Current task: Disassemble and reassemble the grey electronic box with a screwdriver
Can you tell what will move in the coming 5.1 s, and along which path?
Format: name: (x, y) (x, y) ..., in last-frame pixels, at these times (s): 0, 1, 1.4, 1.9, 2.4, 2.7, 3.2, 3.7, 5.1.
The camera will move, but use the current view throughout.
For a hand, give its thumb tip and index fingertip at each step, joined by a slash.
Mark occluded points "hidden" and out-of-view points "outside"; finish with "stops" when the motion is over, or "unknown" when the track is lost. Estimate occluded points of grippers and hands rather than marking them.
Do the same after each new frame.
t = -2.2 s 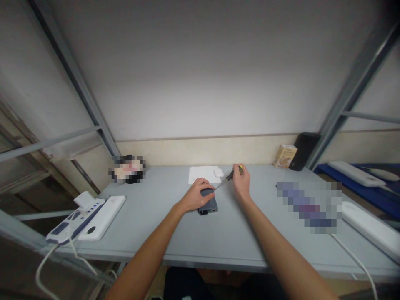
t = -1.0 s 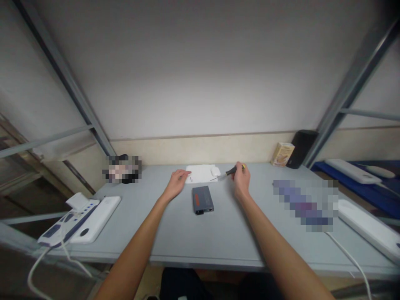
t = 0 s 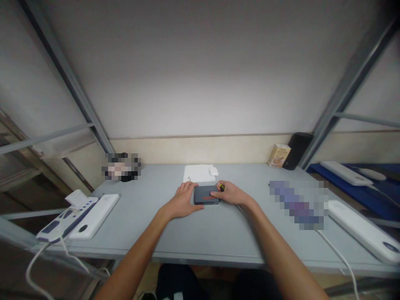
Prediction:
black and yellow screwdriver: (223, 188) (252, 184) (228, 176) (225, 175) (221, 175) (217, 176) stops
grey box cover: (206, 194) (219, 192) stops
left hand: (206, 207)/(200, 188) (197, 200)/(204, 185) (208, 202)/(212, 188) (209, 203)/(211, 190) (209, 203)/(208, 193) (209, 203)/(207, 196) (209, 203)/(207, 194) (209, 204)/(208, 194) (210, 204)/(209, 197)
right hand: (211, 193)/(220, 192) (240, 172)/(246, 173) (228, 168)/(237, 165) (218, 173)/(225, 168) (214, 176)/(220, 169) (213, 176)/(215, 169) (214, 173)/(216, 163) (219, 173)/(218, 163) (216, 170)/(214, 167)

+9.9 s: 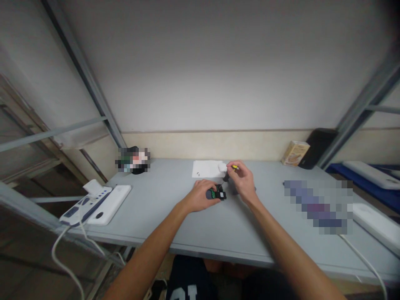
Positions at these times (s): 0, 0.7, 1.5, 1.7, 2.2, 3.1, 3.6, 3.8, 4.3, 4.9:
black and yellow screwdriver: (227, 176) (227, 172) (224, 169) stops

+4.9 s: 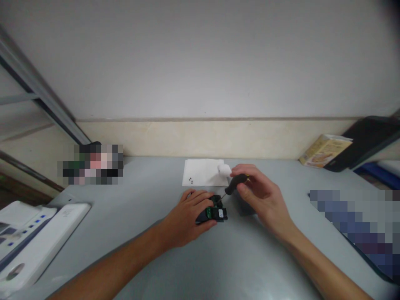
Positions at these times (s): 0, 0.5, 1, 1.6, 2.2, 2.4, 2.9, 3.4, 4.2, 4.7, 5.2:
right hand: (240, 183)/(234, 175) (239, 182)/(231, 172) (240, 180)/(234, 176) (235, 183)/(225, 175) (237, 181)/(226, 172) (232, 187)/(225, 183) (234, 185)/(223, 178) (234, 185)/(229, 180) (236, 183)/(227, 176) (237, 182)/(233, 176) (239, 181)/(235, 174)

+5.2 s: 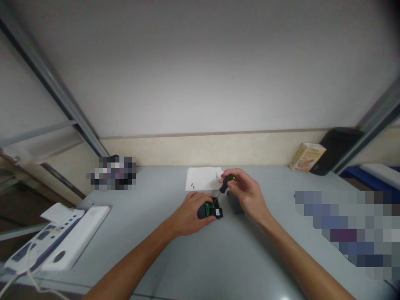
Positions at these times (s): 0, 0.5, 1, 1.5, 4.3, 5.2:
black and yellow screwdriver: (224, 185) (224, 187) (225, 184) (249, 184) hidden (228, 184)
left hand: (215, 219)/(215, 204) (212, 213)/(215, 204) (209, 206)/(212, 202) (199, 191)/(199, 192) (184, 173)/(185, 176) (209, 203)/(212, 194)
right hand: (227, 181)/(224, 177) (226, 183)/(222, 179) (227, 180)/(227, 176) (250, 168)/(251, 166) unknown

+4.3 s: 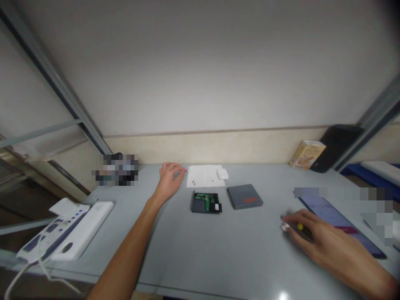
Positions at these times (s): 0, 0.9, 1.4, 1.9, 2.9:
black and yellow screwdriver: hidden (227, 180) (213, 182) (204, 179) (203, 178)
left hand: (185, 171)/(186, 173) (209, 199)/(212, 190) (195, 194)/(199, 195) (196, 196)/(199, 198) (196, 196)/(199, 198)

